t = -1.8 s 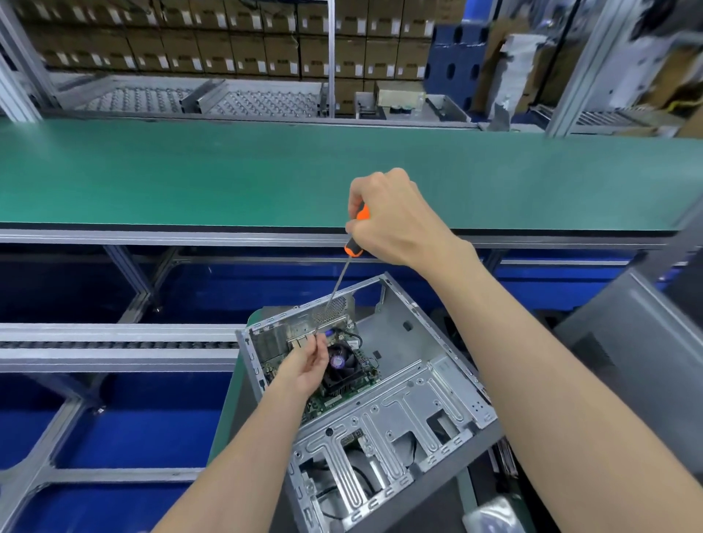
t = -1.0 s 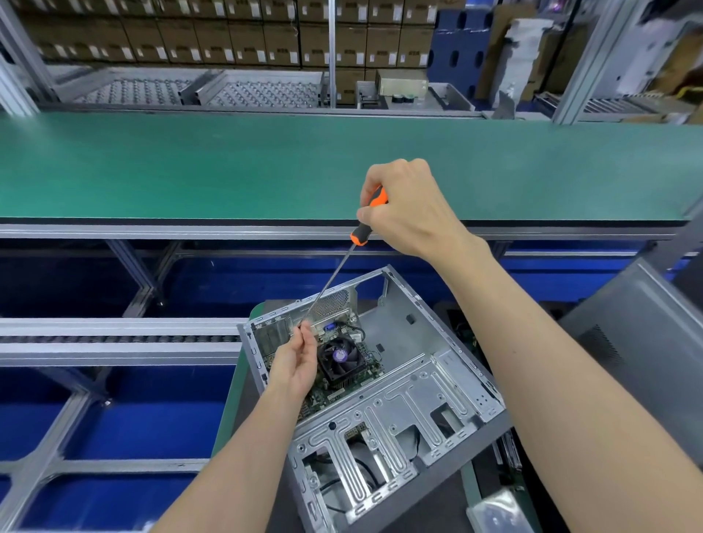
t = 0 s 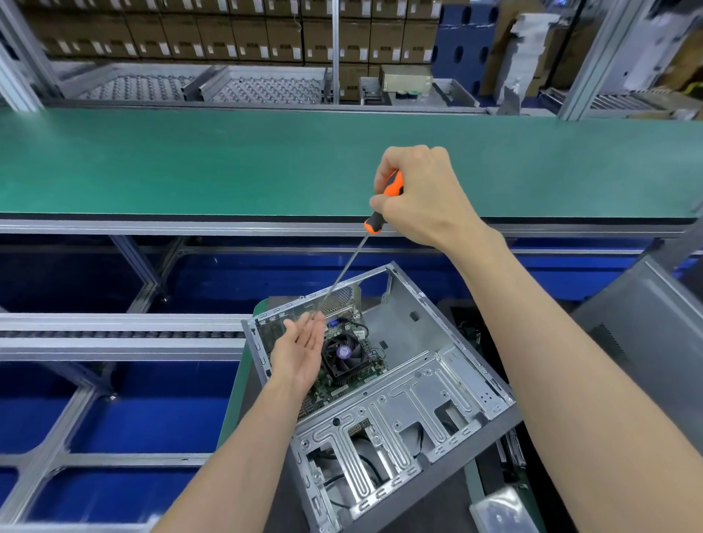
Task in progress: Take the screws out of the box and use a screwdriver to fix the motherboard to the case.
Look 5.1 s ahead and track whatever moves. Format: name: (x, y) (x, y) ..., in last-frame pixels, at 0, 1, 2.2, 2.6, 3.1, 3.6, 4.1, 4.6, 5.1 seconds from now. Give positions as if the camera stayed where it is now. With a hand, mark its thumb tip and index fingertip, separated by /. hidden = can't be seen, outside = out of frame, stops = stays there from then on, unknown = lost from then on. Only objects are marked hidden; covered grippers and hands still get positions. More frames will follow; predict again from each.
orange and black screwdriver: (366, 237) (281, 289) (272, 292) (268, 292) (269, 294) (267, 305) (266, 306) (265, 302) (264, 307)
left hand: (295, 319)/(314, 316) (247, 319)/(263, 311) (255, 327)/(274, 316) (251, 326)/(269, 314) (265, 318)/(273, 317) (267, 318)/(276, 321) (269, 322)/(269, 314) stops
right hand: (379, 196)/(379, 192) (282, 263)/(280, 255) (272, 261)/(271, 254) (261, 264)/(263, 256) (251, 256)/(266, 250) (251, 266)/(254, 250) (257, 271)/(259, 262) (247, 262)/(255, 254) (255, 274)/(251, 262)

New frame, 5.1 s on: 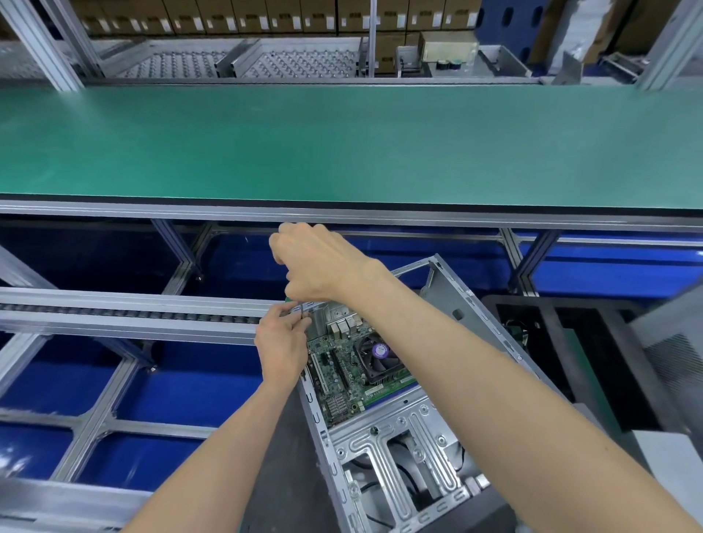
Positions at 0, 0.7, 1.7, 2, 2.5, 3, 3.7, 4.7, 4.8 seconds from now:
orange and black screwdriver: (301, 307) (302, 309) (301, 306) (301, 303) (304, 303) (316, 293) (394, 237) (411, 236) (414, 233)
left hand: (306, 315)/(300, 306) (305, 318)/(300, 319) (303, 315)/(292, 310) (304, 315)/(293, 309) (302, 315)/(300, 316) (308, 315)/(306, 315) (351, 339)/(349, 336) (338, 320)/(345, 317) (337, 318)/(344, 316)
right hand: (292, 270)/(288, 256) (286, 269)/(283, 254) (287, 267)/(282, 252) (287, 265)/(285, 251) (293, 265)/(292, 252) (315, 254)/(316, 245) (408, 188)/(403, 180) (430, 190)/(429, 187) (432, 190)/(432, 184)

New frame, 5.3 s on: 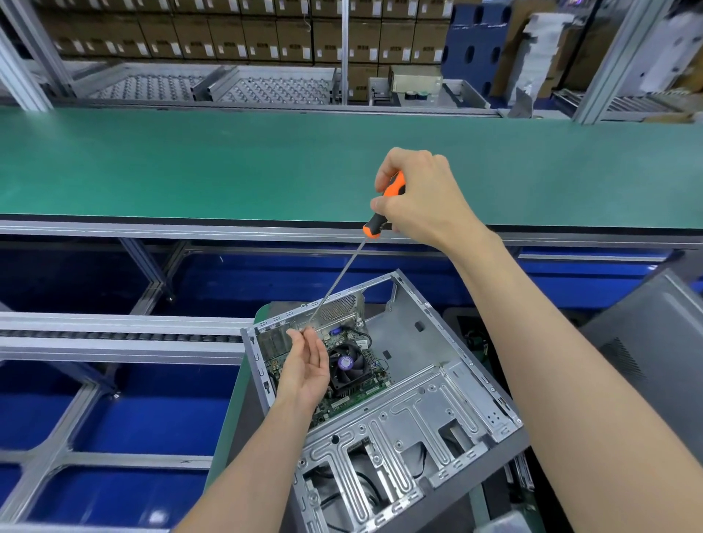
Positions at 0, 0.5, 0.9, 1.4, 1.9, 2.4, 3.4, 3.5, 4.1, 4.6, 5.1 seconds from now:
orange and black screwdriver: (365, 241) (341, 244) (280, 292) (274, 301) (258, 280) hidden hidden (260, 316) stops
left hand: (295, 328)/(308, 325) (271, 320)/(279, 319) (278, 314)/(281, 310) (274, 320)/(276, 318) (268, 326)/(273, 323) (268, 328)/(269, 327) (270, 330)/(271, 331) (270, 330)/(269, 331) (271, 330)/(268, 327) (269, 330)/(266, 341) (267, 330)/(266, 337)
right hand: (377, 198)/(377, 188) (348, 206)/(345, 194) (276, 257)/(279, 245) (269, 269)/(270, 256) (254, 276)/(249, 267) (243, 286)/(234, 275) (239, 282)/(240, 270) (232, 273)/(241, 269) (234, 274)/(239, 267) (241, 290)/(239, 270) (229, 277)/(235, 263)

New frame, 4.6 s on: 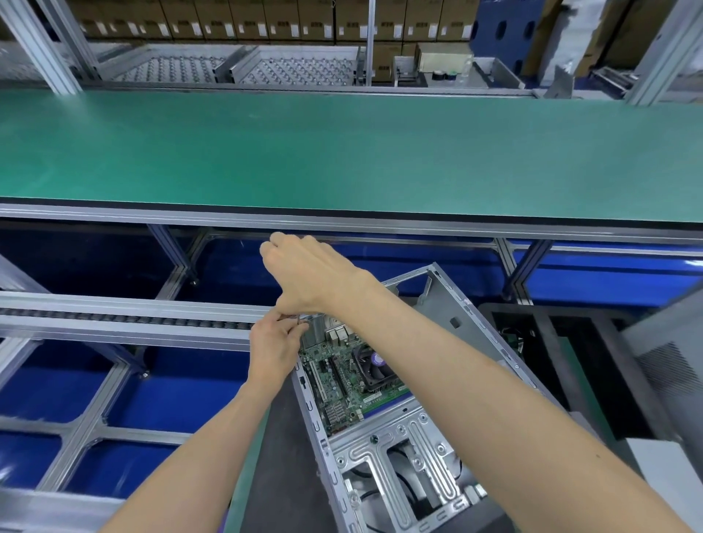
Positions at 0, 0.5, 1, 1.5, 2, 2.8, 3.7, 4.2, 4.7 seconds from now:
right hand: (282, 284)/(281, 264) (269, 270)/(276, 256) (276, 282)/(276, 263) (274, 275)/(272, 257) (281, 279)/(279, 263) (275, 267)/(279, 247) (289, 274)/(284, 257) (291, 271)/(288, 248) (290, 264)/(298, 246)

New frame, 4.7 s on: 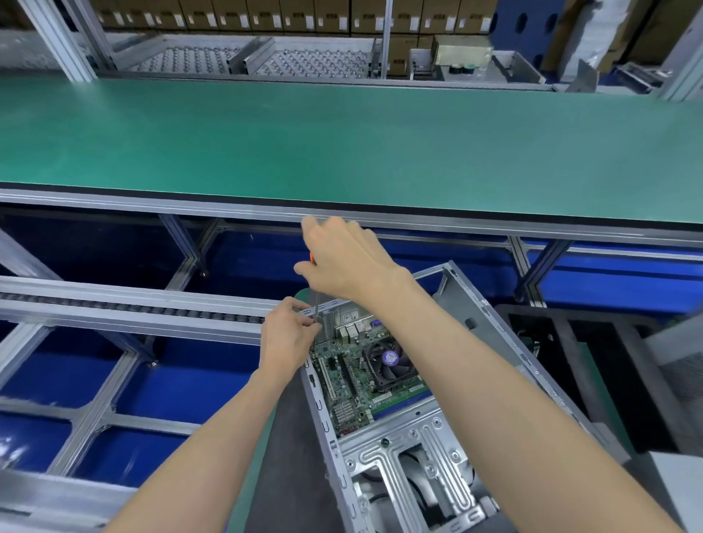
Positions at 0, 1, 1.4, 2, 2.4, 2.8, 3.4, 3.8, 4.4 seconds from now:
orange and black screwdriver: (316, 297) (363, 259) (397, 235) (395, 226) (397, 285) (413, 305) (418, 288) (413, 293) (398, 297)
left hand: (316, 321)/(311, 320) (284, 311)/(294, 317) (351, 348)/(351, 340) (378, 334)/(379, 333) (304, 310)/(318, 313) (295, 326)/(287, 330) (314, 330)/(299, 309) (270, 322)/(285, 338) (268, 335)/(284, 344)
right hand: (304, 259)/(313, 240) (358, 211)/(363, 195) (395, 178)/(405, 163) (367, 210)/(380, 220) (373, 276)/(380, 272) (390, 303)/(382, 261) (413, 305)/(403, 284) (405, 302)/(394, 285) (387, 310)/(378, 287)

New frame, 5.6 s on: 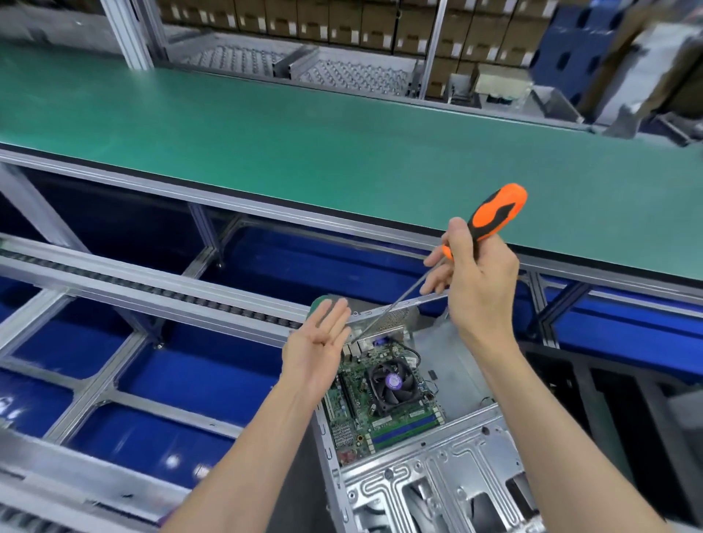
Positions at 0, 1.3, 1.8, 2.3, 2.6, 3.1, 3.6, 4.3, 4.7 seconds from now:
orange and black screwdriver: (449, 251) (488, 237) (495, 235) (497, 239) (487, 246) (461, 235) (384, 261) (344, 285) (329, 296)
left hand: (332, 338)/(333, 307) (319, 322)/(350, 318) (348, 326)/(353, 324) (341, 316)/(356, 317) (333, 315)/(348, 312) (333, 320)/(353, 316) (341, 321)/(350, 304) (336, 331)/(339, 324) (330, 332)/(332, 323)
right hand: (458, 220)/(443, 251) (515, 200)/(480, 226) (525, 198)/(489, 226) (527, 205)/(490, 232) (491, 219)/(481, 234) (441, 236)/(442, 247) (373, 264)/(380, 270) (335, 287)/(340, 288) (322, 297)/(329, 297)

